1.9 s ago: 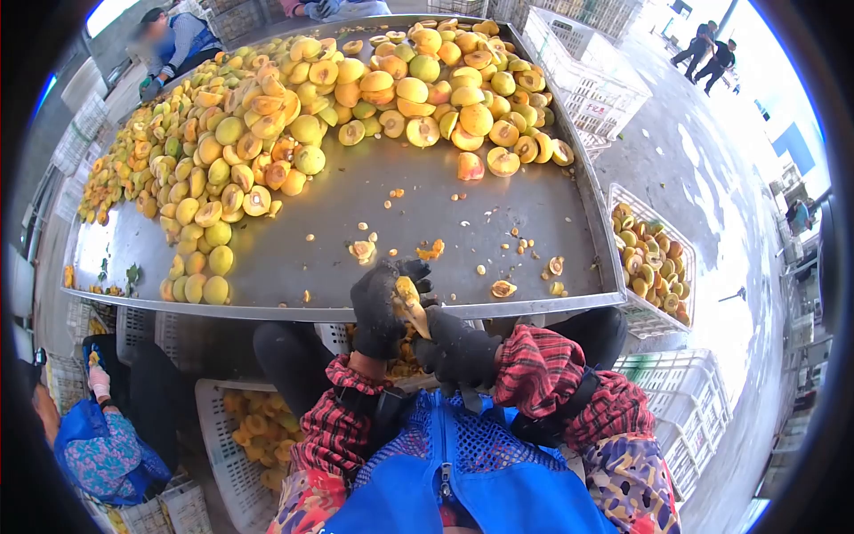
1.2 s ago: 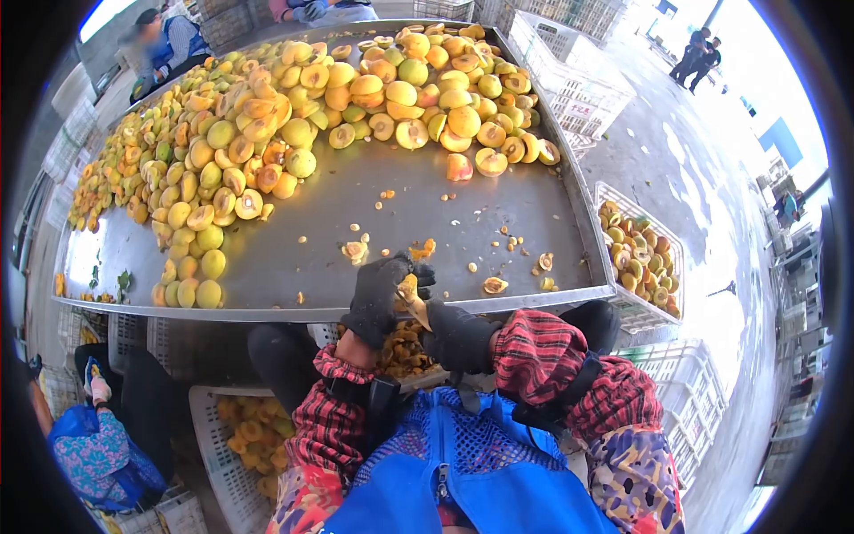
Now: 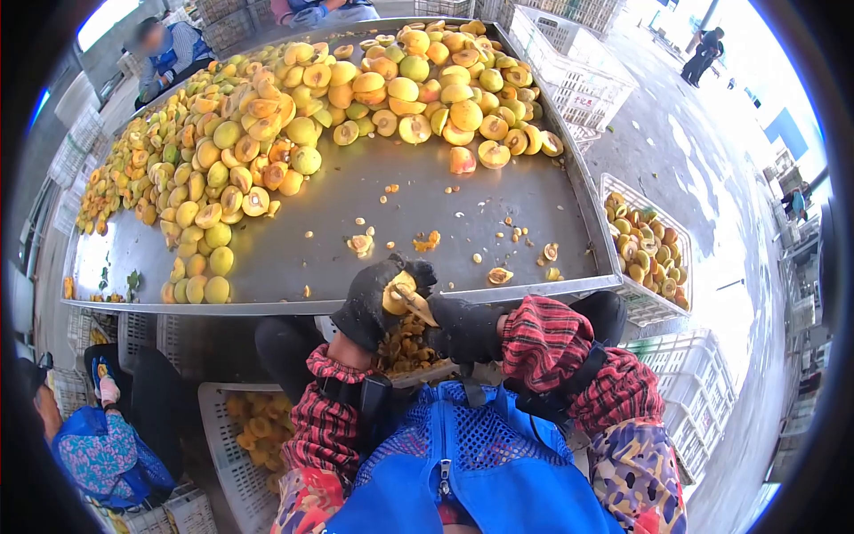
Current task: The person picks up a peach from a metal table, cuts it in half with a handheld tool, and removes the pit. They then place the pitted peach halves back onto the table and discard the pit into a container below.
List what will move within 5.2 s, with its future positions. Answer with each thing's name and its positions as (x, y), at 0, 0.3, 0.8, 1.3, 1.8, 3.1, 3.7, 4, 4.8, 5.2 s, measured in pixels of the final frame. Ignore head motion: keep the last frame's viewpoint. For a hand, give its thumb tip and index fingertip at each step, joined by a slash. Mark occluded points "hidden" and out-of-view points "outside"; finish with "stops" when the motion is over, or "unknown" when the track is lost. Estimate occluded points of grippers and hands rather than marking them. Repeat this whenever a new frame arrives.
wooden-handled pitting knife: (418, 307) (417, 310) (409, 307) (409, 313) (398, 314) (405, 304) (418, 314) (419, 308) (431, 261) (425, 267)
yellow peach half: (398, 292) (399, 294) (389, 289) (399, 288) (389, 287) (390, 284) (404, 293) (405, 285) (381, 285) (393, 302)
left hand: (416, 286)/(424, 273) (420, 291)/(425, 276) (399, 283)/(402, 262) (382, 263)/(399, 266) (368, 265)/(394, 258) (373, 262)/(397, 258) (401, 274)/(418, 273) (397, 266)/(419, 260) (364, 255)/(394, 252) (399, 286)/(403, 264)
right hand: (425, 336)/(420, 317) (425, 338)/(420, 326) (405, 339)/(402, 334) (404, 346)/(396, 323) (399, 345)/(382, 307) (402, 335)/(394, 326) (421, 344)/(415, 332) (422, 340)/(419, 328) (438, 283)/(447, 275) (405, 295)/(406, 279)

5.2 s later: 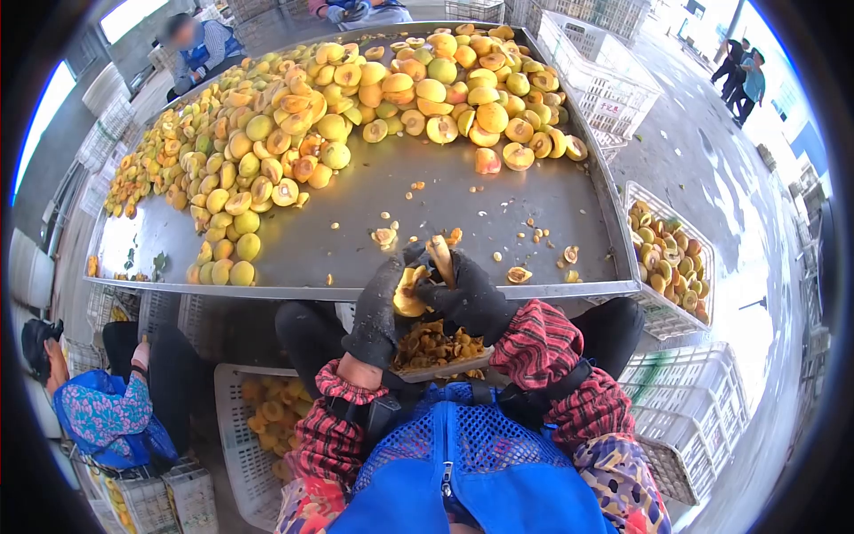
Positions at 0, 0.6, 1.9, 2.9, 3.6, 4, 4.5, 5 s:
wooden-handled pitting knife: (442, 259) (432, 269) (437, 273) (450, 316) (445, 313) (443, 313) (439, 317) (450, 307)
yellow peach half: (410, 291) (426, 289) hidden (423, 298) (430, 298) (437, 288) (439, 288) (431, 285)
left hand: (416, 276)/(421, 256) (417, 274)/(431, 269) (427, 288)/(429, 274) (402, 274)/(430, 259) (413, 276)/(438, 264) (408, 267)/(433, 255) (414, 269)/(436, 261) (414, 274)/(428, 260)
right hand: (420, 284)/(423, 269) (427, 304)/(427, 284) (429, 307)/(432, 287) (454, 344)/(453, 334) (452, 339)/(454, 325) (443, 340)/(443, 322) (441, 344)/(441, 332) (448, 334)/(436, 337)

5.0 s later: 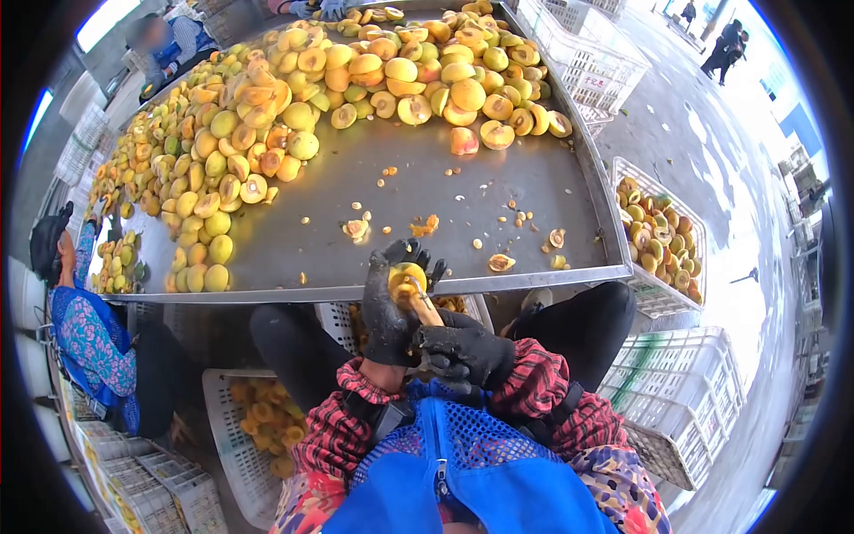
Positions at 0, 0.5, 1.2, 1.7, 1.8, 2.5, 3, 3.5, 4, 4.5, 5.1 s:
wooden-handled pitting knife: (424, 308) (455, 310) (441, 333) (468, 325) (461, 326) (444, 218) (476, 215) (435, 269) (429, 266) (419, 268) (414, 277)
yellow peach half: (406, 282) (395, 266) hidden hidden hidden hidden hidden hidden hidden hidden hidden
yellow-orange peach half: (254, 190) (254, 190) (254, 190) (251, 177) (260, 175) (416, 232) (398, 231) (401, 248) stops
left hand: (387, 270)/(401, 254) (375, 247)/(385, 231) (202, 301)/(210, 302) (259, 174)/(248, 185) (268, 172)/(256, 177) (410, 215)/(424, 204) (385, 218)/(418, 205) (369, 219)/(408, 204) (369, 225)/(409, 213) (400, 236)/(413, 226) (398, 238)/(398, 230)
right hand: (424, 338)/(412, 341) (451, 338)/(444, 335) (444, 349)/(444, 341) (470, 338)/(474, 330) (471, 342)/(474, 332) (435, 256)/(431, 220) (462, 239)/(451, 230) (440, 302)/(436, 281) (432, 297)/(424, 266) (419, 299)/(419, 274) (417, 310)/(420, 292)

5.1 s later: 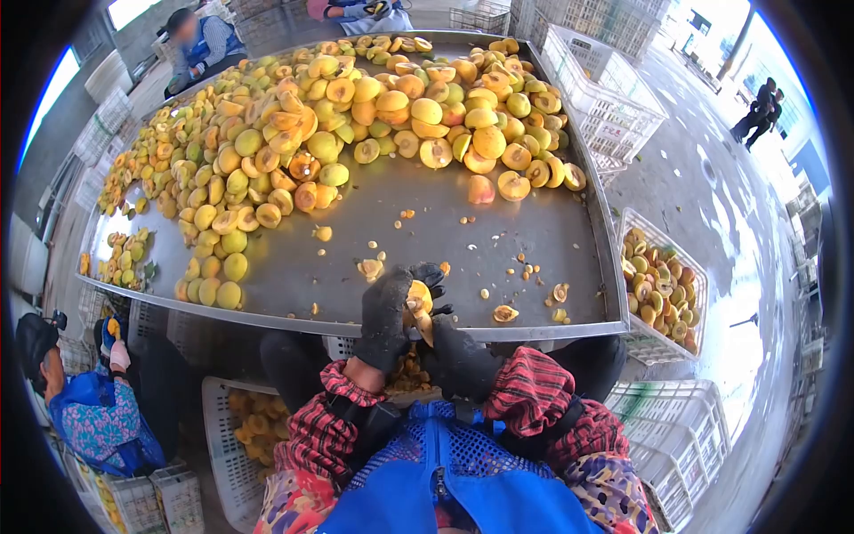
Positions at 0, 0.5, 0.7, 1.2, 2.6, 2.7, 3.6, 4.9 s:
wooden-handled pitting knife: (423, 324) (417, 321) (420, 325) (423, 322) (484, 350) (521, 322) (518, 309) (465, 344)
red-blushed orange peach half: (480, 190) (480, 190) (480, 190) (480, 190) (480, 190) (480, 190) (438, 269) (459, 310)
left hand: (412, 288)/(413, 279) (400, 280)/(418, 271) (409, 284)/(427, 278) (401, 272)/(429, 269) (371, 195)/(370, 193) (441, 169)/(438, 165) (428, 239)/(462, 241) (448, 290)/(463, 286)
right hand: (424, 356)/(428, 338) (413, 351)/(405, 335) (419, 352)/(413, 338) (418, 346)/(413, 346) (485, 370)/(475, 364) (521, 346)/(503, 338) (509, 331)/(502, 320) (464, 365)/(453, 357)

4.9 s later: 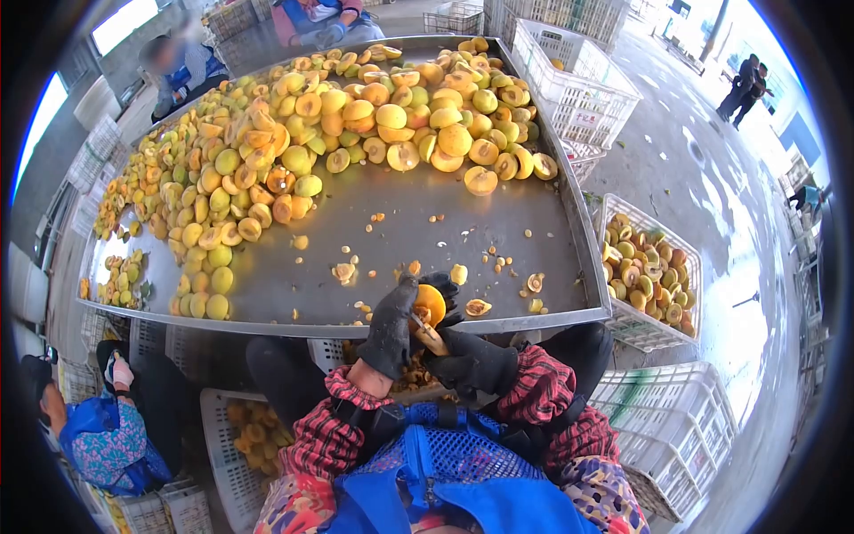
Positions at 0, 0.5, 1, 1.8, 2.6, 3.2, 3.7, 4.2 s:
wooden-handled pitting knife: (430, 338) (419, 354) (412, 328) (402, 352) (422, 371) hidden hidden (456, 361)
red-blushed orange peach half: (427, 306) (368, 296) (385, 314) (394, 316) hidden hidden hidden hidden
large yellow peach half: (454, 140) (454, 140) (454, 140) (454, 140) (454, 140) (454, 140) (459, 152) (403, 212)
left hand: (409, 286)/(426, 281) (356, 275)/(373, 263) (371, 300)/(391, 282) (375, 296)/(396, 283) (217, 372)/(213, 365) (459, 145)/(452, 140) (470, 165)/(467, 136) (393, 197)/(411, 182)
right hand: (429, 359)/(420, 352) (424, 371)/(428, 355) (412, 350)/(414, 331) (406, 379)/(400, 355) (426, 386)/(429, 374) (453, 369)/(454, 362) (452, 375)/(451, 366) (459, 375)/(454, 369)

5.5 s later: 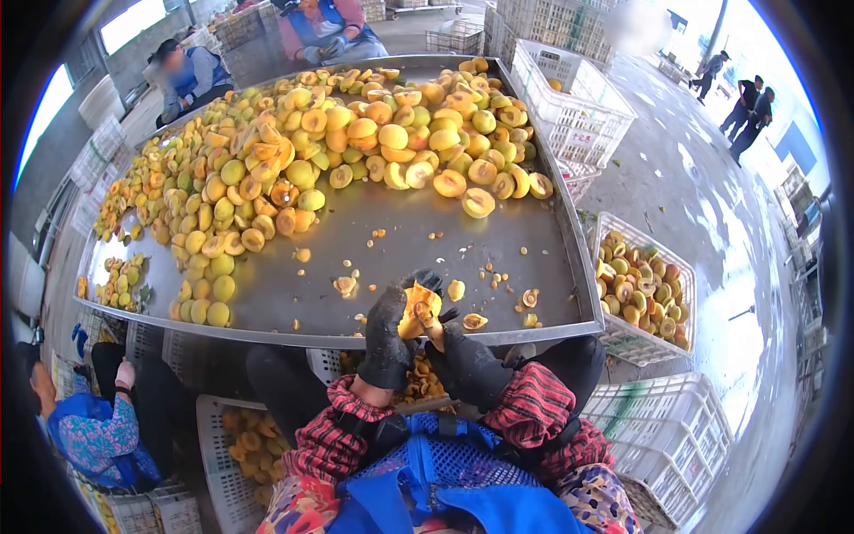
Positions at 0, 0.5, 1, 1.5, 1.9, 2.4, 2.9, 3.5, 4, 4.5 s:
wooden-handled pitting knife: (431, 327) (430, 335) (432, 342) (425, 351) (424, 373) (425, 342) (417, 343) (396, 353) (379, 364) (386, 364)
large yellow peach half: (418, 310) (421, 317) (424, 320) (428, 326) (388, 318) (394, 333) (400, 338) (386, 337) (378, 336) (389, 338)
left hand: (396, 291)/(422, 279) (405, 305)/(424, 295) (412, 323)/(410, 305) (415, 321)/(427, 305) (362, 298)/(397, 281) (378, 322)/(403, 300) (408, 341)/(408, 311) (375, 328)/(396, 314) (361, 338)/(372, 321) (367, 324)/(394, 314)
right hand: (432, 356)/(433, 335) (432, 362)/(431, 351) (430, 367)/(422, 369) (430, 370)/(415, 377) (439, 396)/(433, 390) (417, 363)/(414, 364) (410, 366)/(408, 360) (390, 375)/(392, 367) (377, 386)/(374, 382) (394, 400)/(377, 385)

